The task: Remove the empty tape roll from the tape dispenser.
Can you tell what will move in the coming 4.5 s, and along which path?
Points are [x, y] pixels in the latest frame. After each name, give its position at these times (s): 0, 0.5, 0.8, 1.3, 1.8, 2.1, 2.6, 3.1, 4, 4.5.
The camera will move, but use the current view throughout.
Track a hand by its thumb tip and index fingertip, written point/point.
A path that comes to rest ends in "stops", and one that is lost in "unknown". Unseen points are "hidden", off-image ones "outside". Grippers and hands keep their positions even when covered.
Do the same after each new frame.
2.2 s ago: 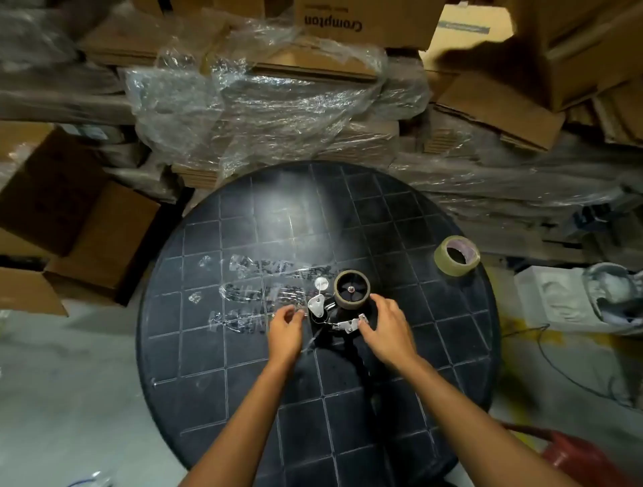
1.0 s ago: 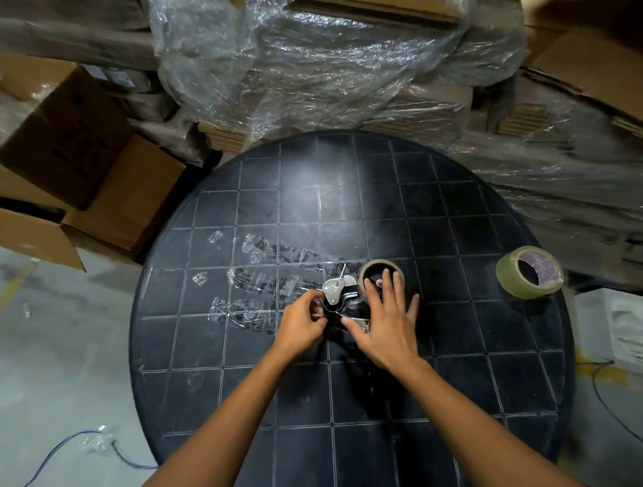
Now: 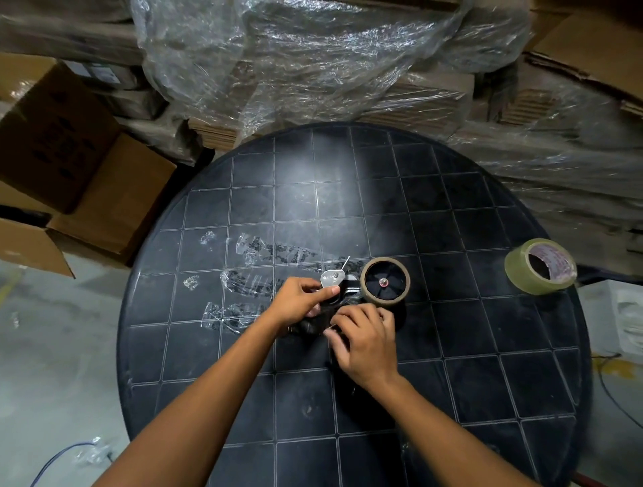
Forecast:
black handheld tape dispenser: [355, 305] [354, 306] [353, 310] [356, 312] [357, 312] [358, 314] [354, 316] [360, 325] [359, 335] [348, 316]
nearly empty tape roll: [385, 281] [385, 281] [385, 281] [378, 279] [377, 279] [377, 280] [374, 280] [375, 282] [377, 290] [356, 275]
left hand: [341, 289]/[325, 304] [340, 290]/[322, 285] [319, 322]/[325, 291] [334, 282]/[332, 287] [334, 277]/[339, 274] [343, 274]/[345, 276] [340, 307]/[317, 266] [346, 276]/[339, 283] [336, 275]/[336, 286] [317, 264]/[317, 278]
right hand: [329, 328]/[335, 324] [330, 335]/[338, 327] [357, 316]/[350, 310] [388, 284]/[395, 272] [378, 281]/[384, 277] [376, 280]/[385, 275] [348, 285]/[371, 253] [344, 289]/[371, 268] [360, 316]/[363, 271] [349, 279]/[358, 261]

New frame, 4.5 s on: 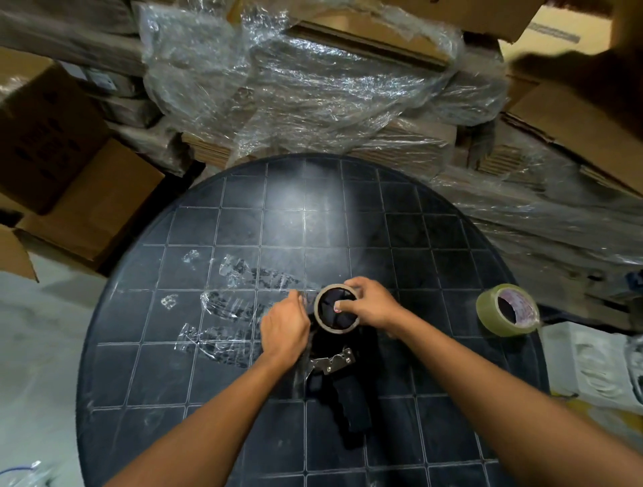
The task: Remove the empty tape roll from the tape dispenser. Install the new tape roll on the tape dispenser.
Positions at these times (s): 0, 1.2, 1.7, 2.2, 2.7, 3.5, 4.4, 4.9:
black handheld tape dispenser: [327, 348] [320, 329] [317, 331] [309, 332] [302, 335] [302, 332] [306, 332] [298, 346]
nearly empty tape roll: [338, 308] [333, 269] [329, 289] [360, 304] [431, 288] [460, 251] stops
left hand: [300, 294]/[299, 307] [284, 282]/[286, 286] [296, 284]/[290, 288] [306, 301]/[294, 286] [351, 294]/[336, 287] [346, 290]/[337, 293] [284, 321]/[281, 304] [264, 341]/[265, 320]
right hand: [330, 311]/[340, 293] [323, 296]/[324, 254] [308, 293]/[329, 261] [340, 291]/[363, 282] [424, 273]/[459, 279] [448, 261]/[470, 232] [290, 363]/[343, 310] [309, 379]/[329, 342]

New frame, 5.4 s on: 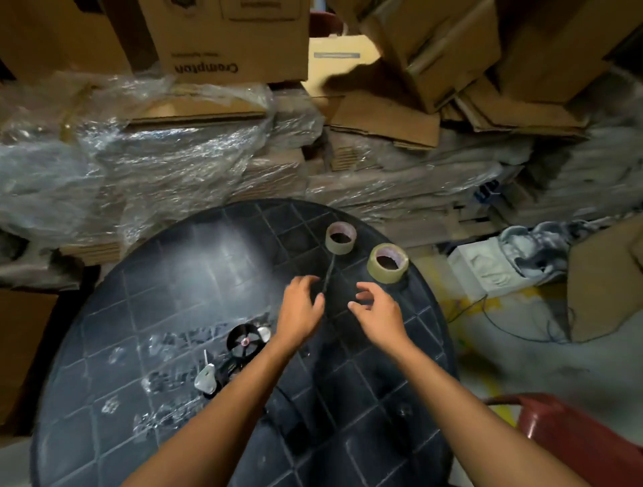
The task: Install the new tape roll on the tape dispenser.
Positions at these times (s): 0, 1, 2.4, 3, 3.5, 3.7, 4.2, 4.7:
full yellowish tape roll: [388, 263] [384, 273] [259, 331] [241, 356] [254, 372] [249, 366] [242, 335] [242, 339]
left hand: [320, 296]/[317, 282] [374, 271]/[371, 271] [236, 385]/[240, 379] [224, 423]/[222, 418] [199, 459]/[205, 429] [201, 436]/[209, 422] [217, 376]/[221, 376] [225, 383]/[227, 381]
right hand: [351, 305]/[357, 287] [398, 263]/[400, 261] [268, 337]/[277, 331] [253, 349]/[257, 344] [265, 357]/[261, 348] [254, 350]/[259, 344] [243, 319]/[248, 319] [245, 323]/[244, 321]

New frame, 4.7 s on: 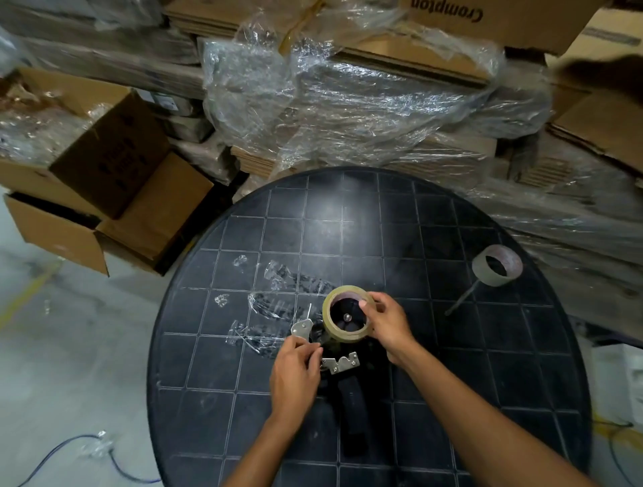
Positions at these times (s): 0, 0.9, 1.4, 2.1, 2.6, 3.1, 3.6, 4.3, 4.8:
black handheld tape dispenser: [336, 351] [336, 351] [336, 351] [331, 362] [333, 365] [333, 365] [325, 364] [331, 369] [329, 369]
full yellowish tape roll: [349, 314] [339, 324] [339, 326] [340, 328] [338, 330] [338, 334] [331, 337] [331, 337] [335, 342]
left hand: [319, 348]/[320, 346] [310, 361]/[310, 361] [295, 370]/[299, 368] [297, 379]/[299, 377] [292, 384]/[295, 382] [294, 385]/[295, 388] [288, 384]/[293, 384] [290, 388]/[290, 383] [277, 376]/[295, 417]
right hand: [359, 301]/[358, 299] [349, 357]/[332, 295] [357, 356]/[329, 297] [367, 345]/[320, 304] [369, 334]/[313, 309] [353, 408]/[353, 339] [320, 390]/[289, 339] [345, 400]/[368, 367] [317, 410]/[324, 410]

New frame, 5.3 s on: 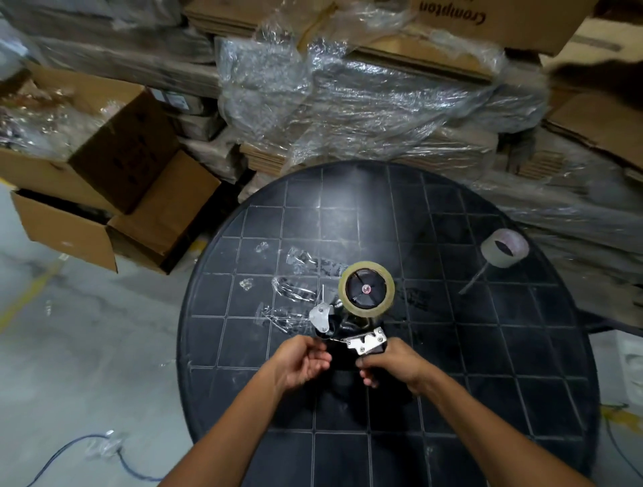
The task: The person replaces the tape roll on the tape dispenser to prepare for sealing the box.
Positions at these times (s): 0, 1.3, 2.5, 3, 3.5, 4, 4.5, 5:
black handheld tape dispenser: [357, 329] [339, 313] [405, 325] [427, 333] [487, 335] [485, 352] [478, 365] [477, 352]
full yellowish tape roll: [366, 289] [324, 290] [387, 303] [408, 315] [469, 311] [525, 329] [513, 344] hidden
left hand: [317, 349]/[323, 350] [279, 305]/[279, 281] [353, 335]/[330, 297] [382, 354]/[361, 311] [381, 353]/[360, 311] [396, 315]/[403, 325] [447, 340]/[455, 332] [485, 333]/[501, 329]
right hand: [359, 368]/[361, 368] [362, 326]/[372, 314] [430, 335]/[437, 327] [459, 343]/[464, 333] [530, 357]/[535, 360] [470, 390]/[479, 408] [468, 412]/[473, 412] [459, 383]/[462, 387]

